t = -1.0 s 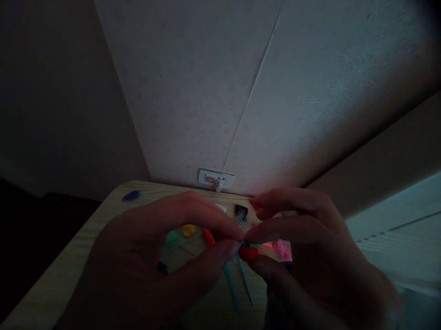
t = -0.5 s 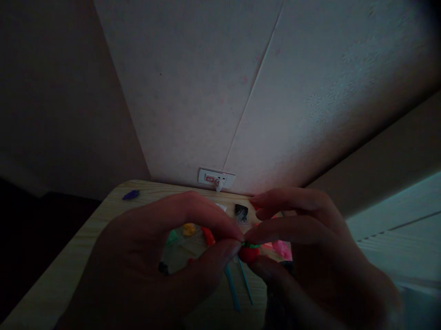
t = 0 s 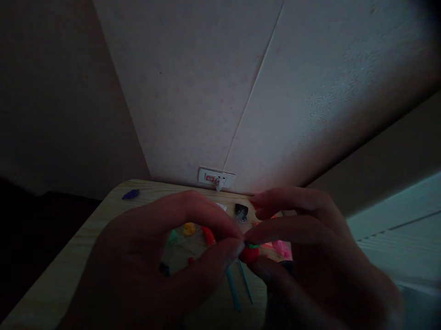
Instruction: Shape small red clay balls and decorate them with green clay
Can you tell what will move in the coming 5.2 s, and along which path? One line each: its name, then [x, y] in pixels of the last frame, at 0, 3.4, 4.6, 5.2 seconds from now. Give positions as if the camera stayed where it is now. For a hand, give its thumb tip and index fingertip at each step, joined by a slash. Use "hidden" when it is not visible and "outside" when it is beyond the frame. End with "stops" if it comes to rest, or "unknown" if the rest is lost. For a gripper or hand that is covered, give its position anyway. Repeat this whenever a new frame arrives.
red clay ball with green leaves: [250, 252] [246, 250] [245, 253] [219, 259]
right hand: [252, 249]/[247, 247] [259, 247]/[252, 245] [259, 244]/[252, 250] [291, 234]/[277, 234]

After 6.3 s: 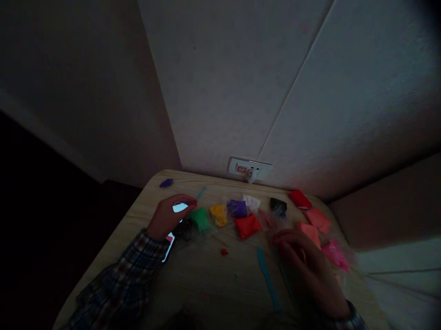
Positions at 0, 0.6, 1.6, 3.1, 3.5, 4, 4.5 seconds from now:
red clay ball with green leaves: [195, 204] hidden [189, 193] stops
small red clay ball: [224, 251] [224, 251] [224, 251] [227, 249] [233, 257] [226, 248] [225, 250]
left hand: [196, 204]/[195, 201] [187, 192]/[188, 190] [201, 218]/[202, 213] [224, 253]/[226, 249] [234, 261]/[231, 254] [226, 252]/[223, 247] [227, 254]/[223, 248]
right hand: [282, 245]/[277, 243] [286, 249]/[280, 244] [281, 252]/[274, 251] [247, 267]/[246, 266] [264, 260]/[265, 264] [245, 261]/[243, 261] [260, 262]/[248, 258]

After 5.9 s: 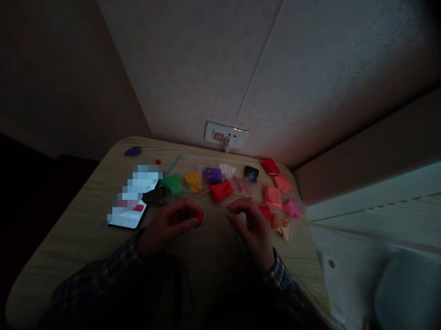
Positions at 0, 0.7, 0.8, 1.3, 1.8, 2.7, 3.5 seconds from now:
small red clay ball: [201, 217] [203, 224] stops
tiny green clay piece: [227, 208] [217, 222] [215, 221] [213, 224] stops
left hand: [201, 221]/[200, 216] [202, 228]/[202, 224] [202, 228]/[202, 224] [205, 231]/[203, 223] stops
right hand: [230, 212]/[230, 210] [220, 219]/[220, 221] [219, 220]/[217, 221] [215, 222]/[216, 226] stops

